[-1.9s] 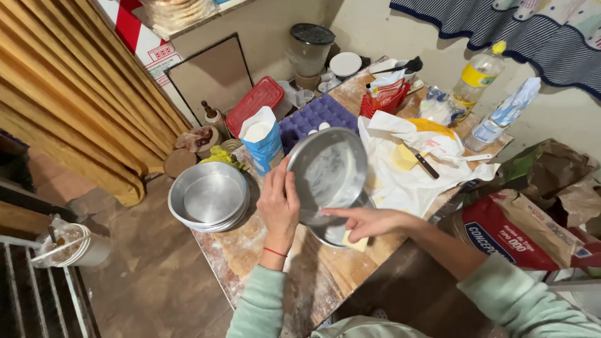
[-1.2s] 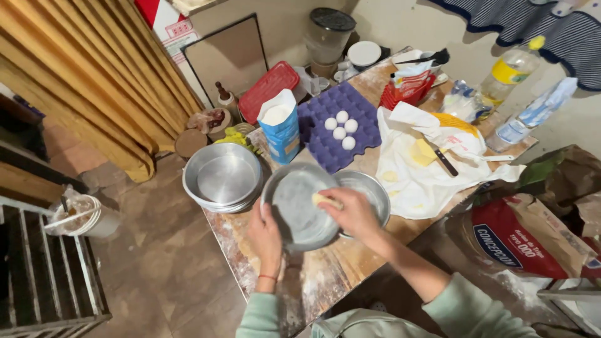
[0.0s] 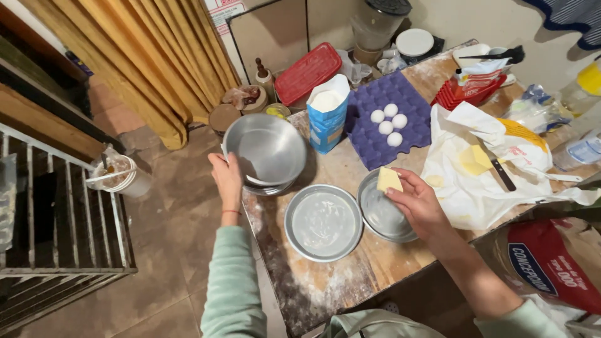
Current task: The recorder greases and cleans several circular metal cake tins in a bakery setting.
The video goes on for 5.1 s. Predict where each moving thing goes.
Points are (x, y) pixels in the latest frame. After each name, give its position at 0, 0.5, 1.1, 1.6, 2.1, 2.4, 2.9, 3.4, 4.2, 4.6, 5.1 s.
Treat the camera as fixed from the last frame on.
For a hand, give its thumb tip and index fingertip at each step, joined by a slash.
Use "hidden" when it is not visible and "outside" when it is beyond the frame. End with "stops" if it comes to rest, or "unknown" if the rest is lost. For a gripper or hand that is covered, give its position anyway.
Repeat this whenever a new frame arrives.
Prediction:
round metal cake tin: (265, 150) (418, 199) (496, 205) (544, 200) (546, 194) (543, 205) (534, 204) (547, 189) (584, 201) (585, 192) (580, 194)
piece of butter: (389, 180) (399, 141) (413, 177) (420, 157) (446, 128) (444, 131) (439, 139) (444, 169) (465, 145) (468, 146) (472, 148)
left hand: (231, 154)/(225, 159) (341, 185)/(340, 161) (363, 172)/(362, 148) (385, 177)/(383, 150) (412, 185)/(403, 153) (389, 170)/(388, 141) (406, 154)/(412, 129) (432, 164)/(439, 134) (411, 157)/(408, 132) (420, 157)/(421, 130) (421, 156)/(422, 130)
right hand: (392, 192)/(391, 172) (404, 152)/(406, 133) (432, 189)/(424, 179) (424, 169)/(430, 156) (440, 122)/(445, 115) (393, 181)/(390, 171) (461, 150)/(444, 140) (448, 180)/(451, 170) (478, 162)/(475, 148) (452, 192)/(445, 180) (462, 175)/(456, 167)

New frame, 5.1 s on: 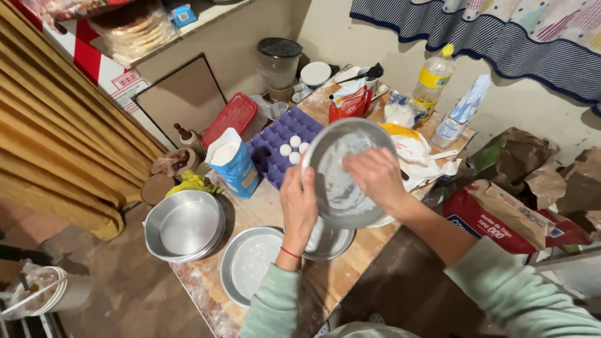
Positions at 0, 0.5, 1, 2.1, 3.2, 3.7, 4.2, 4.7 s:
round metal cake tin: (350, 173) (346, 168) (352, 167) (374, 195) (354, 177) (346, 189) (289, 227) (296, 239)
piece of butter: (347, 152) (349, 153) (360, 136) hidden (346, 171) (342, 185) (339, 198) (343, 191)
left hand: (305, 169)/(303, 148) (300, 167)/(298, 149) (327, 177)/(318, 152) (344, 160)/(349, 150) (319, 170)/(317, 152) (309, 178)/(309, 163) (249, 234)/(250, 231) (203, 250)/(199, 248)
right hand: (351, 176)/(343, 170) (340, 158)/(345, 147) (351, 143)/(365, 127) (408, 187)/(403, 183) (353, 175)/(352, 166) (331, 199)/(327, 191) (342, 205)/(339, 194) (348, 201)/(344, 188)

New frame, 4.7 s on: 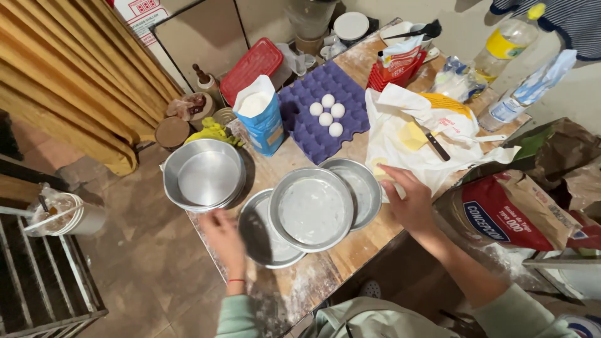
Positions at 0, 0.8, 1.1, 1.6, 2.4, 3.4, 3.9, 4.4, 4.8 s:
round metal cake tin: (203, 174) (201, 160) (320, 167) outside outside outside outside outside outside
piece of butter: (379, 169) (382, 175) (424, 158) outside outside outside outside outside outside
left hand: (219, 210)/(215, 207) (176, 188)/(175, 192) (256, 175)/(253, 155) (547, 198)/(548, 155) outside outside outside outside outside
right hand: (383, 181)/(380, 166) (391, 183)/(384, 168) (420, 173)/(424, 148) outside outside (599, 250)/outside outside outside outside

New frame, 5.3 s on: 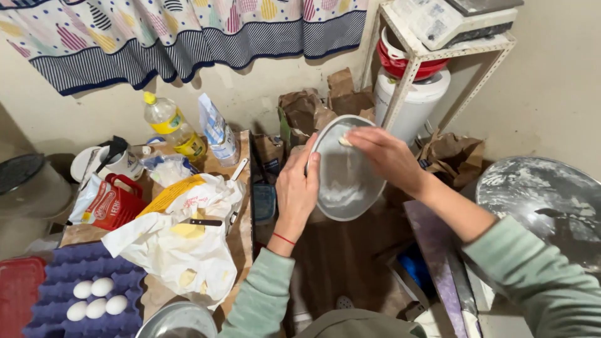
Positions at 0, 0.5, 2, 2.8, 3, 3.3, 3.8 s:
round metal cake tin: (346, 168) (339, 147) (328, 150) (308, 176) (297, 176) (278, 184) (259, 176)
piece of butter: (345, 140) (333, 177) hidden (303, 149) hidden hidden hidden
left hand: (315, 154)/(314, 134) (310, 148)/(305, 126) (301, 156)/(295, 135) (275, 171)/(271, 151) (256, 172)/(255, 157) (238, 179)/(237, 163) (216, 179)/(213, 162)
right hand: (360, 151)/(349, 138) (333, 184)/(337, 175) (312, 191)/(313, 183) (307, 154)/(307, 148) (282, 184)/(279, 182) (307, 214)/(287, 216) (275, 183)/(262, 176)

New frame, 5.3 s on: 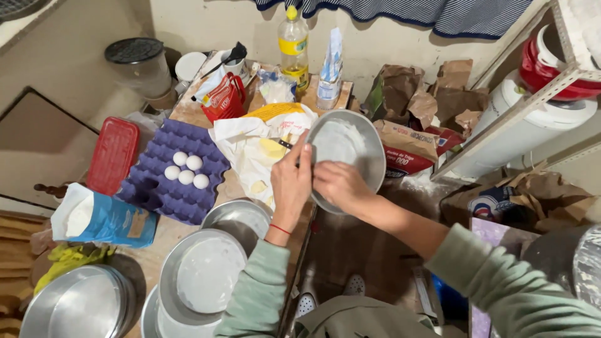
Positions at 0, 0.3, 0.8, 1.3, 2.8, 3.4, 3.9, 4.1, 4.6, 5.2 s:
round metal cake tin: (345, 160) (279, 136) (245, 216) (305, 206) (336, 214) stops
piece of butter: hidden (354, 144) (316, 140) (289, 138) (575, 152) (585, 154) (585, 204) outside outside outside
white and yellow plastic butter wrapper: (263, 150) (263, 150) (282, 140) (279, 151) stops
left hand: (307, 145)/(306, 131) (231, 143)/(233, 143) (186, 205)/(189, 198) (273, 193)/(271, 194) (462, 95)/(460, 67) (495, 95)/(498, 71) (510, 157)/(519, 137) (557, 193)/(562, 168) outside outside
right hand: (323, 191)/(316, 183) (358, 154)/(351, 143) (302, 184)/(300, 182) (291, 132)/(285, 129) (596, 150)/(569, 137) outside/(581, 139) outside/(583, 186) outside outside outside

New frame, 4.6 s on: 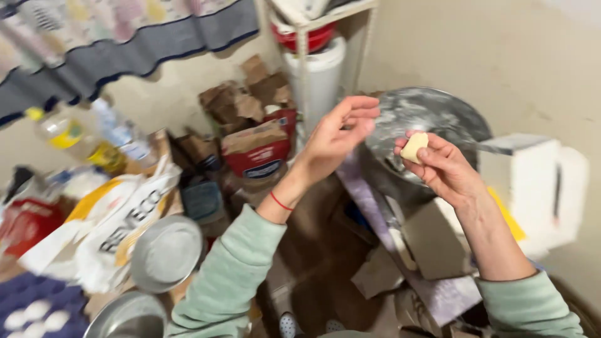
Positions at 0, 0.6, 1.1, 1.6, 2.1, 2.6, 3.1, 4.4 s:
piece of butter: (414, 146) (560, 194) (577, 230) (482, 175) (275, 172) (128, 279) (119, 298) hidden
left hand: (369, 118)/(379, 103) (489, 203)/(485, 199) (484, 227)/(506, 220) (453, 150)/(456, 144) (162, 199)/(155, 178) outside outside outside
right hand: (424, 149)/(411, 133) (566, 200)/(560, 182) (581, 235)/(575, 219) (488, 178)/(478, 163) (280, 176)/(268, 161) (134, 283)/(121, 274) (119, 302)/(112, 292) outside

